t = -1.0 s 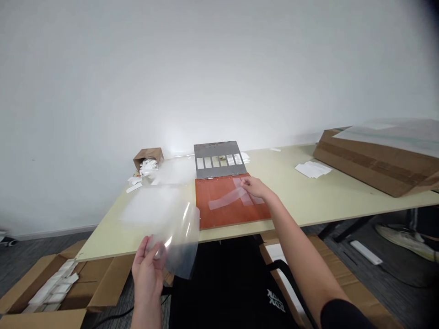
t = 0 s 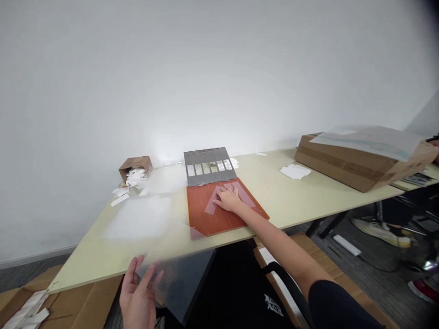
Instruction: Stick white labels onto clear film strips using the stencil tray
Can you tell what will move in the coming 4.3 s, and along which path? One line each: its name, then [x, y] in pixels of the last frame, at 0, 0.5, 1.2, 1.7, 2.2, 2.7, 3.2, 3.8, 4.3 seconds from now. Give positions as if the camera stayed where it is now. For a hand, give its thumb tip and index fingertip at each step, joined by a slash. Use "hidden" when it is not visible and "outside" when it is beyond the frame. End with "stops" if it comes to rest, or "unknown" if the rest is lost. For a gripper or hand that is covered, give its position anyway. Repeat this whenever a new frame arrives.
large clear film sheet: [175, 267] [179, 267] [180, 268] [181, 267] [181, 267] [183, 264] [173, 227] [177, 221] [181, 228]
clear film strip: [213, 201] [223, 200] [227, 198] stops
left hand: [151, 264]/[139, 256] [150, 263]/[142, 254] [149, 265]/[141, 255] [149, 265]/[142, 255] [149, 264]/[142, 254] [163, 259]/[138, 243] [173, 261]/[148, 242] [196, 261]/[181, 239] [191, 258]/[178, 239]
right hand: [214, 200]/[218, 195] [228, 199]/[221, 195] [228, 195]/[224, 194] [231, 193]/[229, 191] [235, 194]/[232, 192] [231, 195]/[230, 192] [165, 274]/[166, 241] [184, 255]/[188, 249] [195, 241]/[194, 247]

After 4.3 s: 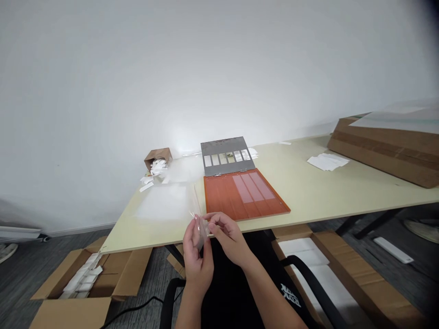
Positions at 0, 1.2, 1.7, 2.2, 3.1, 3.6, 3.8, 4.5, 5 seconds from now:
large clear film sheet: [197, 212] [189, 256] [191, 254] [195, 256] [190, 256] [192, 250] [193, 248] [193, 247] [188, 241]
clear film strip: [204, 228] [224, 196] [224, 193] [231, 191] stops
left hand: [206, 239]/[195, 222] [173, 245]/[153, 233] [175, 245]/[156, 231] [178, 245]/[156, 229] [174, 245]/[151, 229] [181, 246]/[152, 227] [182, 246]/[153, 227] [184, 247]/[153, 226] [186, 245]/[149, 225]
right hand: [210, 224]/[209, 230] [233, 181]/[235, 180] [224, 184]/[228, 182] [229, 186]/[226, 183] [249, 173]/[246, 171] [270, 193]/[268, 192] [270, 193]/[268, 192] [262, 196]/[258, 197] [255, 199]/[250, 196]

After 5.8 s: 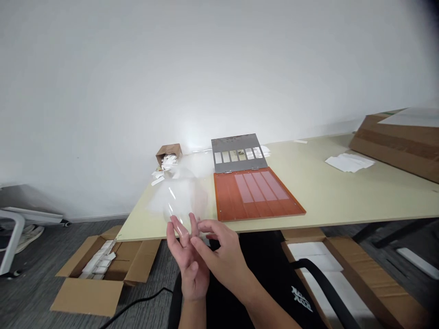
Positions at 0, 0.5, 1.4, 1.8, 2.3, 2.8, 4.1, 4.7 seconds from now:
large clear film sheet: [182, 201] [181, 200] [184, 197] [185, 197] [186, 198] [187, 199] [192, 206] [194, 229]
clear film strip: hidden hidden hidden hidden hidden hidden [203, 228] [218, 203]
left hand: [195, 256]/[169, 223] [194, 254]/[171, 222] [187, 234]/[178, 219] [195, 229]/[181, 221] [195, 231]/[181, 222] [195, 230]/[180, 223] [205, 240]/[188, 217] [185, 240]/[168, 223]
right hand: [195, 241]/[195, 230] [198, 235]/[193, 234] [200, 234]/[196, 235] [201, 236]/[197, 237] [205, 235]/[200, 237] [203, 241]/[204, 238] [206, 225]/[207, 228] [227, 196]/[226, 198]

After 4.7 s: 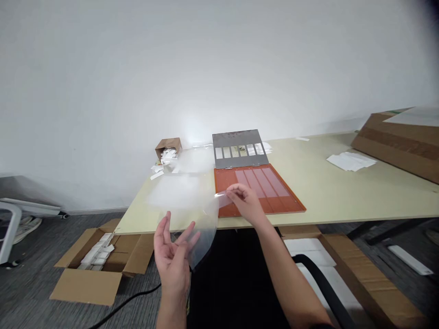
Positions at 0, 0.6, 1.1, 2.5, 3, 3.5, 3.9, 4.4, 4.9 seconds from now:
large clear film sheet: [194, 224] [191, 250] [196, 251] [183, 218] [196, 194] [189, 192] [184, 189] [171, 191] [175, 190]
clear film strip: [218, 198] [223, 189] [222, 189] [223, 186] stops
left hand: [185, 235]/[167, 218] [174, 247]/[162, 229] [178, 246]/[166, 228] [170, 225]/[156, 216] [175, 212]/[177, 208] [189, 214]/[179, 211] [193, 215]/[179, 212] stops
right hand: [228, 192]/[227, 193] [223, 172]/[223, 170] [223, 182]/[225, 181] [223, 179]/[222, 176] [196, 232]/[195, 216] [204, 223]/[202, 217] [206, 222]/[201, 219] [208, 221]/[202, 220] [211, 216]/[208, 221]

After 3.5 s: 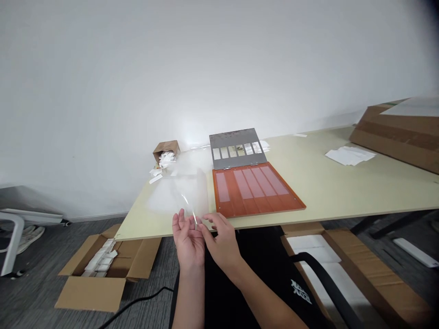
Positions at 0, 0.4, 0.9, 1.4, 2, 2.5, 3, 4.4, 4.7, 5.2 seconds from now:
large clear film sheet: [187, 196] [181, 192] [168, 196] [172, 194] [188, 204] [188, 204] [188, 209] [193, 228] [201, 228] [198, 233]
clear film strip: hidden hidden hidden hidden [207, 223] [208, 223] [210, 222] [210, 217] [232, 196] [229, 189]
left hand: [188, 218]/[177, 214] [191, 218]/[177, 216] [193, 219]/[179, 216] [191, 221]/[179, 217] [210, 231]/[183, 209] [209, 232]/[183, 210] [209, 232]/[182, 211] [196, 234]/[163, 219] [192, 237]/[167, 217] [186, 239]/[170, 219]
right hand: [203, 226]/[201, 220] [204, 225]/[199, 222] [206, 224]/[201, 223] [209, 218]/[206, 224] [211, 216]/[209, 223] [212, 215]/[211, 222] [214, 215]/[212, 221] [215, 220]/[215, 223] [246, 184]/[246, 188] [236, 173]/[235, 174]

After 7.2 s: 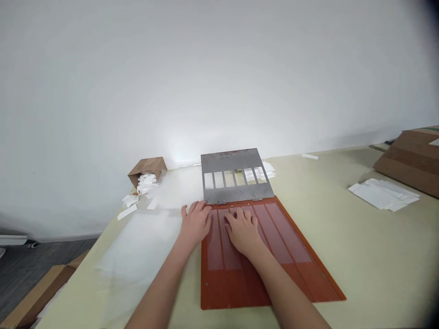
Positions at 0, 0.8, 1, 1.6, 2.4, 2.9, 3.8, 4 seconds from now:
clear film strip: [230, 243] [226, 238] [224, 233] stops
gray metal stencil lid: [235, 176] [235, 176] [235, 176] [234, 177] [236, 173] [255, 235] [255, 248] [253, 247]
left hand: [206, 216]/[211, 212] [207, 224]/[213, 216] [207, 221]/[214, 215] [216, 223]/[215, 223] [208, 215]/[195, 197] [222, 260]/[211, 252] [200, 214]/[190, 204] [199, 199]/[192, 193]
right hand: [229, 224]/[227, 220] [225, 227]/[226, 219] [227, 225]/[228, 216] [224, 158]/[227, 154] [236, 150]/[241, 149] [263, 260]/[264, 238] [262, 285]/[269, 274] [268, 255]/[268, 247]

